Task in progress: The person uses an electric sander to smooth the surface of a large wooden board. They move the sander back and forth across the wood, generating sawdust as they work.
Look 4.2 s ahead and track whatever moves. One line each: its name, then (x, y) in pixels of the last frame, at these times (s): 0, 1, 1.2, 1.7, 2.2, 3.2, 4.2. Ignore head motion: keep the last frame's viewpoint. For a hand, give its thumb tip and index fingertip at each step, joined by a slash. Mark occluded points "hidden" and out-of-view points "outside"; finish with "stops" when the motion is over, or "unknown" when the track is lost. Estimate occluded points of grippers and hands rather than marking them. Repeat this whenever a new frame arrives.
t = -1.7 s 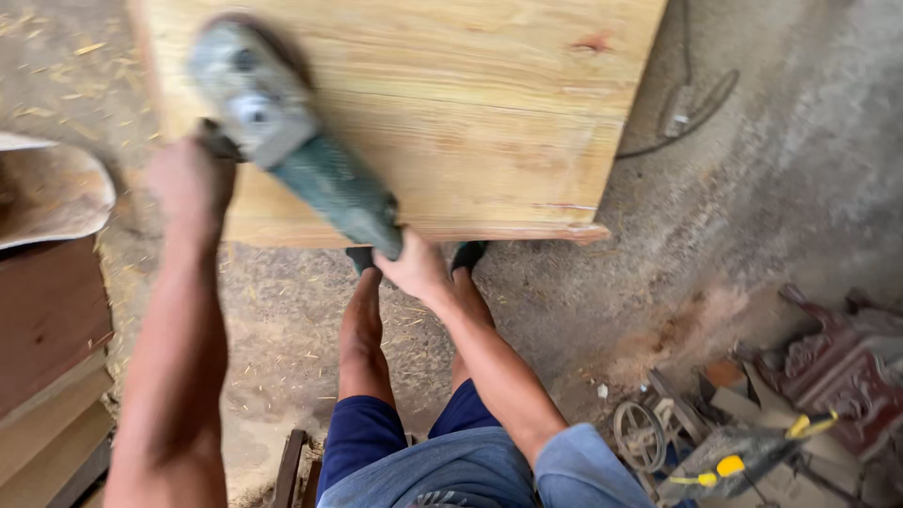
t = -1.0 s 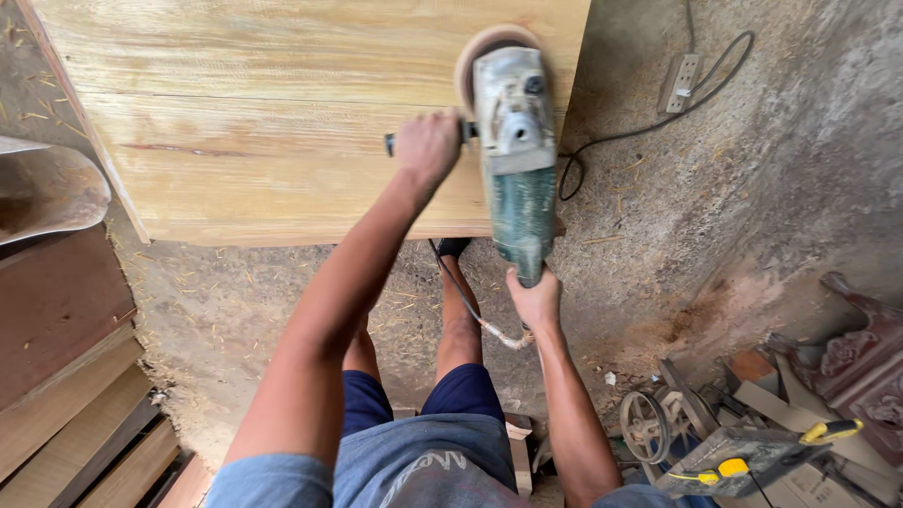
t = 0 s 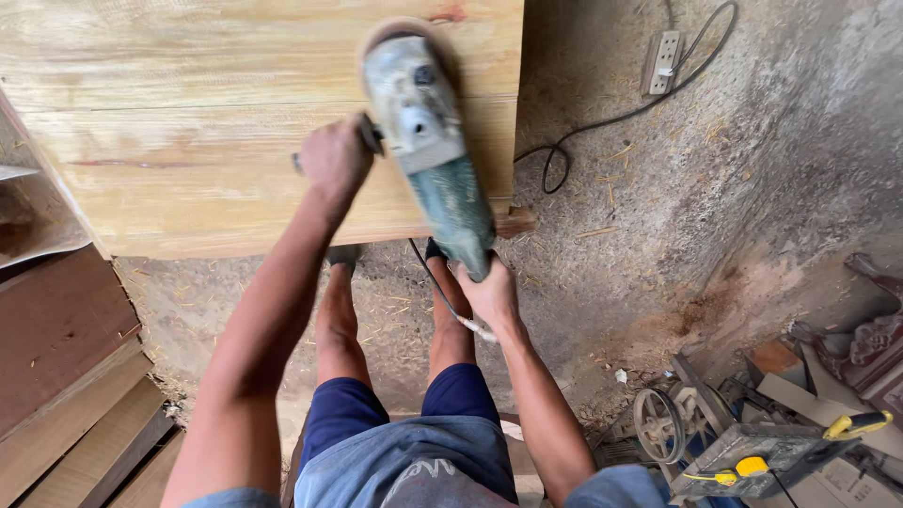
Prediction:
green and silver electric disc sander: (433, 155) (479, 140) (494, 144) (485, 132) (495, 125) (516, 73) (332, 77)
left hand: (366, 130)/(363, 133) (412, 102)/(409, 105) (434, 98)/(422, 105) (414, 76)/(407, 84) (428, 78)/(422, 84) (435, 19)/(427, 30) (281, 63)/(272, 73)
right hand: (460, 263)/(472, 254) (478, 254)/(489, 250) (482, 256)/(491, 252) (471, 243)/(481, 242) (476, 243)/(481, 248) (482, 200)/(488, 204) (418, 203)/(435, 195)

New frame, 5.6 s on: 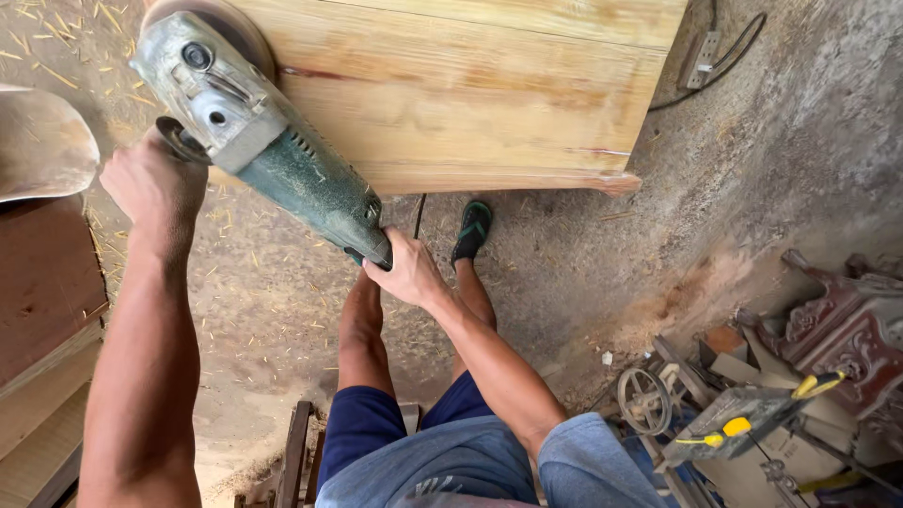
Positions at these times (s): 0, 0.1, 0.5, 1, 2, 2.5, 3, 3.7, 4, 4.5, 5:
green and silver electric disc sander: (257, 141) (278, 147) (478, 196) (567, 175) (335, 184) (514, 220) (584, 203) (346, 108) (316, 133) (307, 149) (456, 191)
left hand: (183, 138)/(185, 147) (205, 138)/(204, 157) (413, 187)/(413, 187) (504, 145)/(499, 149) (262, 181)/(255, 190) (452, 195)/(449, 198) (532, 171)/(528, 165) (252, 97)/(255, 115) (246, 149)/(237, 150) (226, 142)/(220, 146) (386, 173)/(381, 177)
right hand: (365, 259)/(378, 233) (382, 263)/(396, 242) (508, 290)/(516, 278) (541, 271)/(544, 274) (403, 287)/(419, 272) (516, 308)/(522, 302) (549, 294)/(550, 300) (400, 228)/(417, 219) (399, 243)/(418, 234) (382, 259)/(396, 244) (481, 289)/(491, 277)

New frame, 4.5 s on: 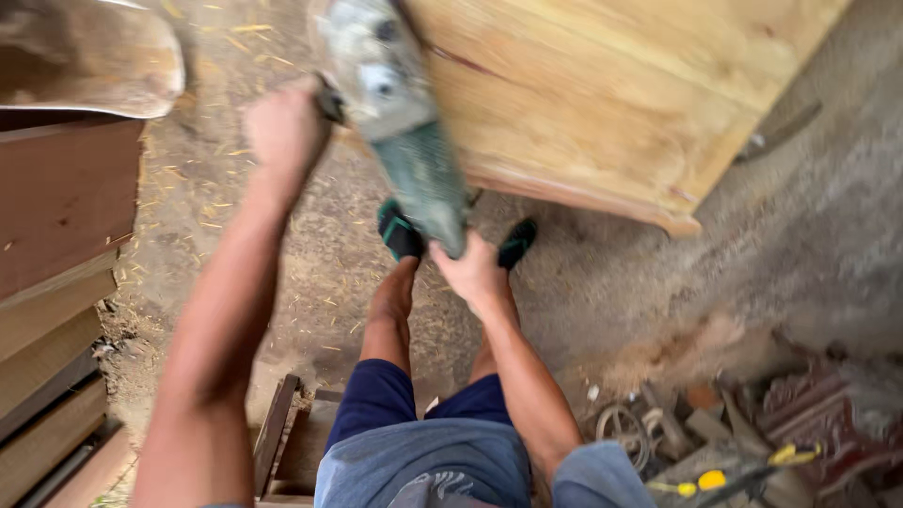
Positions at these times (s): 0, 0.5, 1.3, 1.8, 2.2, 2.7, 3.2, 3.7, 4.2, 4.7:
green and silver electric disc sander: (399, 123) (517, 200) (617, 240) (462, 119) (364, 67) (576, 207) (642, 242) (461, 149) (429, 141) (595, 229)
left hand: (326, 95)/(319, 98) (459, 167)/(452, 169) (582, 193)/(581, 185) (397, 95)/(391, 97) (302, 40)/(289, 60) (532, 158)/(523, 165) (605, 191)/(598, 188) (417, 129)/(410, 129) (374, 112)/(364, 133) (554, 183)/(544, 185)
right hand: (436, 245)/(450, 235) (514, 299)/(524, 291) (562, 320)/(563, 325) (480, 234)/(494, 227) (428, 215)/(447, 205) (555, 300)/(560, 293) (587, 318)/(586, 321) (496, 259)/(504, 252) (475, 258)/(490, 249) (567, 311)/(572, 309)

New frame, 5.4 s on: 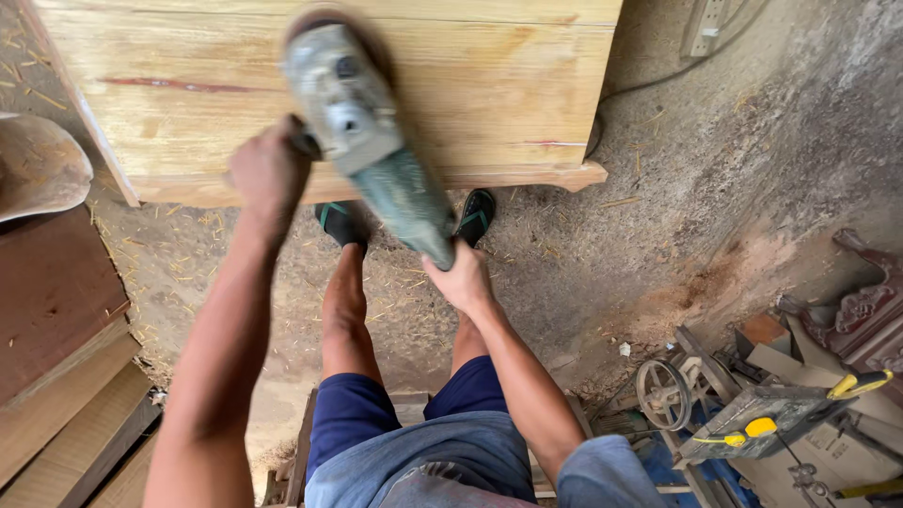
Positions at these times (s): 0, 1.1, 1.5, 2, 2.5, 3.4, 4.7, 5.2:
green and silver electric disc sander: (370, 148) (498, 169) (324, 157) (526, 182) (470, 199) (483, 190) (447, 206) (513, 210)
left hand: (302, 136)/(296, 137) (437, 145)/(434, 143) (278, 148)/(270, 165) (471, 148)/(466, 151) (414, 176)/(410, 175) (427, 159)/(420, 167) (395, 188)/(391, 190) (459, 177)/(448, 182)
right hand: (425, 255)/(438, 246) (506, 272)/(512, 264) (428, 258)/(441, 242) (523, 283)/(530, 276) (489, 293)/(497, 282) (496, 291)/(504, 282) (474, 303)/(482, 289) (506, 306)/(513, 298)

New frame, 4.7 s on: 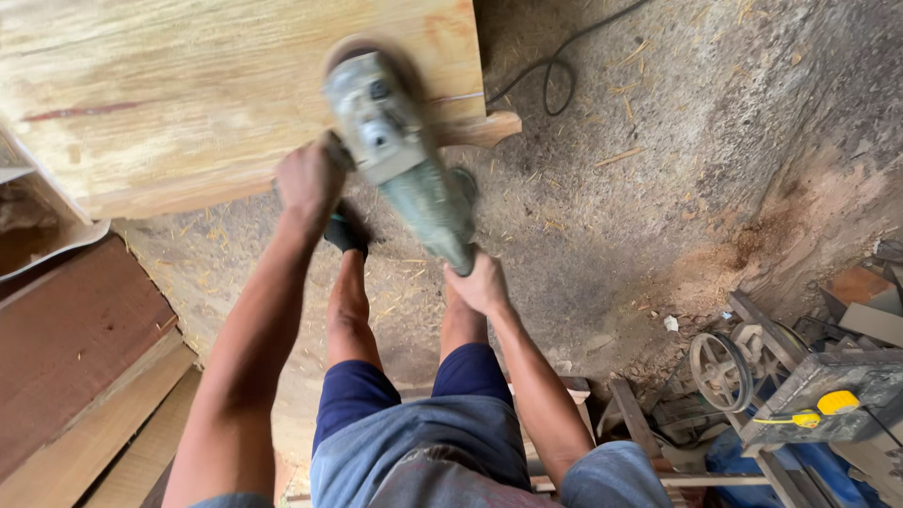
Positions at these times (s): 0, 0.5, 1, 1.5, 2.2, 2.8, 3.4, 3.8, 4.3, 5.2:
green and silver electric disc sander: (398, 161) (475, 155) (384, 181) (376, 154) (418, 171) (437, 190) (401, 167) (442, 129) (417, 130) (312, 155)
left hand: (336, 148)/(334, 151) (405, 125)/(395, 134) (327, 171)/(324, 172) (319, 151)/(313, 155) (362, 153)/(356, 159) (384, 171)/(373, 179) (343, 161)/(339, 164) (376, 125)/(368, 122) (349, 120)/(351, 130) (255, 160)/(257, 168)
right hand: (445, 266)/(457, 251) (483, 266)/(495, 258) (449, 276)/(463, 261) (448, 269)/(467, 251) (468, 271)/(481, 256) (477, 286)/(487, 272) (460, 267)/(471, 251) (478, 246)/(487, 239) (464, 240)/(474, 228) (399, 254)/(412, 235)

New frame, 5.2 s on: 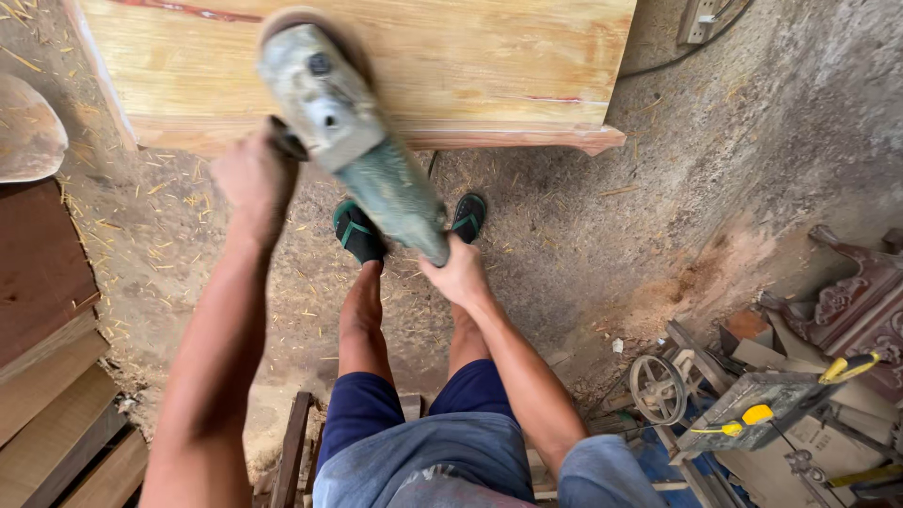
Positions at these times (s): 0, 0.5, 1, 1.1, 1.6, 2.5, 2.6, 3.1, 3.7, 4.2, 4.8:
green and silver electric disc sander: (353, 144) (539, 174) (498, 139) (454, 133) (251, 101) (338, 108) (421, 109) (351, 76) (325, 112) (425, 104) (321, 180)
left hand: (285, 136)/(284, 144) (484, 156)/(476, 145) (424, 113)/(419, 117) (380, 111)/(376, 113) (180, 99)/(171, 108) (255, 97)/(252, 104) (351, 103)/(343, 93) (265, 48)/(265, 64) (242, 106)/(242, 114) (344, 79)/(344, 79) (261, 178)/(255, 184)
right hand: (423, 256)/(433, 239) (528, 274)/(532, 271) (497, 252)/(503, 257) (472, 241)/(479, 242) (343, 207)/(358, 191) (395, 225)/(410, 219) (434, 232)/(445, 237) (388, 207)/(404, 200) (385, 230)/(401, 216) (441, 226)/(449, 227) (403, 274)/(415, 256)

